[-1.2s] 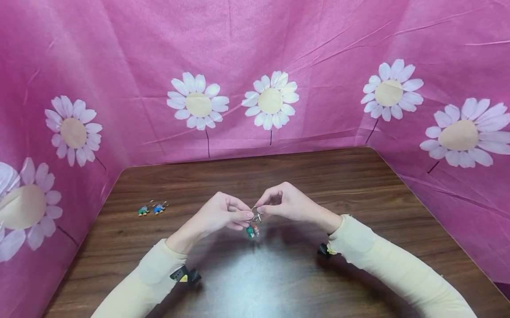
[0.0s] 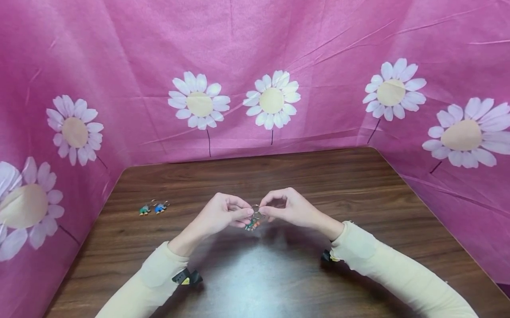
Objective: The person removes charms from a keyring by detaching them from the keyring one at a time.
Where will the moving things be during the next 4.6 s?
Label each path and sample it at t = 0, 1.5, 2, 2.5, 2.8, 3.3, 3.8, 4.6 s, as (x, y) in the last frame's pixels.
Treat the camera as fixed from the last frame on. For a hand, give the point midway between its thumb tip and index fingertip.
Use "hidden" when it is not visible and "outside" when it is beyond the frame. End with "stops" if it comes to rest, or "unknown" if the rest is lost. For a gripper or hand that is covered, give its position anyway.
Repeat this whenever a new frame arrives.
green figure charm keychain: (250, 225) (255, 221) (249, 223) (245, 224) (238, 224) (201, 220) (151, 225) (141, 222)
orange figure charm keychain: (257, 223) (265, 222) (261, 225) (260, 218) (267, 221) (268, 222) (277, 216) (275, 218)
metal keyring with key: (257, 213) (260, 206) (257, 210) (260, 204) (265, 205) (273, 208) (281, 203) (279, 206)
left hand: (257, 214) (256, 209) (257, 211) (251, 212) (242, 215) (198, 209) (147, 211) (137, 213)
right hand: (265, 213) (267, 207) (263, 211) (267, 206) (272, 205) (277, 206) (287, 202) (285, 205)

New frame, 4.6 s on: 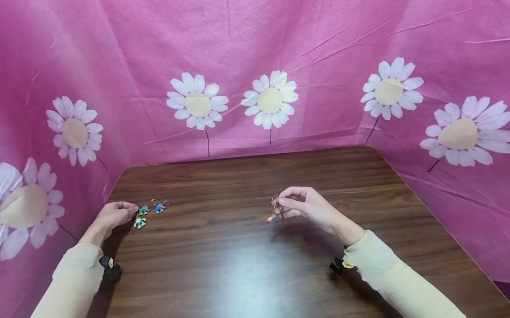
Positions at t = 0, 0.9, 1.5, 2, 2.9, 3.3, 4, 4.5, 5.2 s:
orange figure charm keychain: (273, 217) (268, 212) (261, 211) (258, 215) (253, 212) (250, 220) (247, 217) (244, 222) (244, 225)
metal keyring with key: (277, 205) (271, 199) (266, 196) (262, 196) (263, 197) (265, 198) (266, 204) (266, 203) (262, 207)
right hand: (282, 204) (277, 197) (270, 194) (266, 196) (271, 196) (270, 195) (269, 204) (270, 202) (270, 208)

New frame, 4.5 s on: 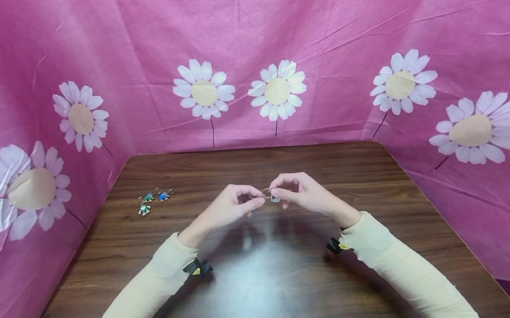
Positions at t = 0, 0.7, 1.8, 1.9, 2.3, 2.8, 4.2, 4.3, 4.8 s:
orange figure charm keychain: (249, 214) (250, 217) (248, 217) (248, 218) (247, 215) (254, 215) (263, 212) stops
metal keyring with key: (272, 195) (268, 199) (265, 204) (265, 206) (265, 201) (270, 203) (268, 201) stops
right hand: (276, 195) (276, 201) (275, 208) (274, 209) (274, 205) (274, 202) stops

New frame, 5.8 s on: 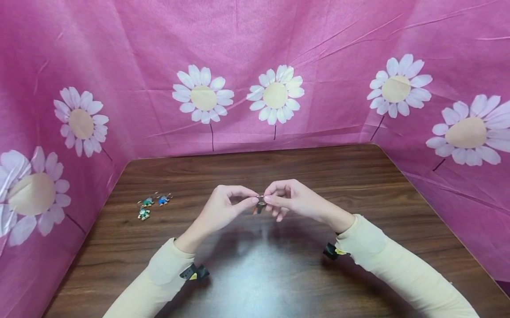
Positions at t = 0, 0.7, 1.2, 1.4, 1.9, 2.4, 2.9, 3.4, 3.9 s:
orange figure charm keychain: (256, 211) (261, 224) (265, 222) (270, 232) (261, 220) (234, 208) (207, 200) (211, 192) (211, 192)
metal keyring with key: (261, 202) (266, 209) (265, 200) (266, 198) (273, 193) (287, 186) (301, 189) (301, 185) (301, 185)
left hand: (264, 201) (267, 208) (271, 216) (272, 219) (267, 215) (235, 197) (210, 190) (207, 185) (206, 185)
right hand: (270, 203) (270, 205) (269, 197) (270, 193) (278, 187) (293, 180) (305, 182) (306, 180) (303, 178)

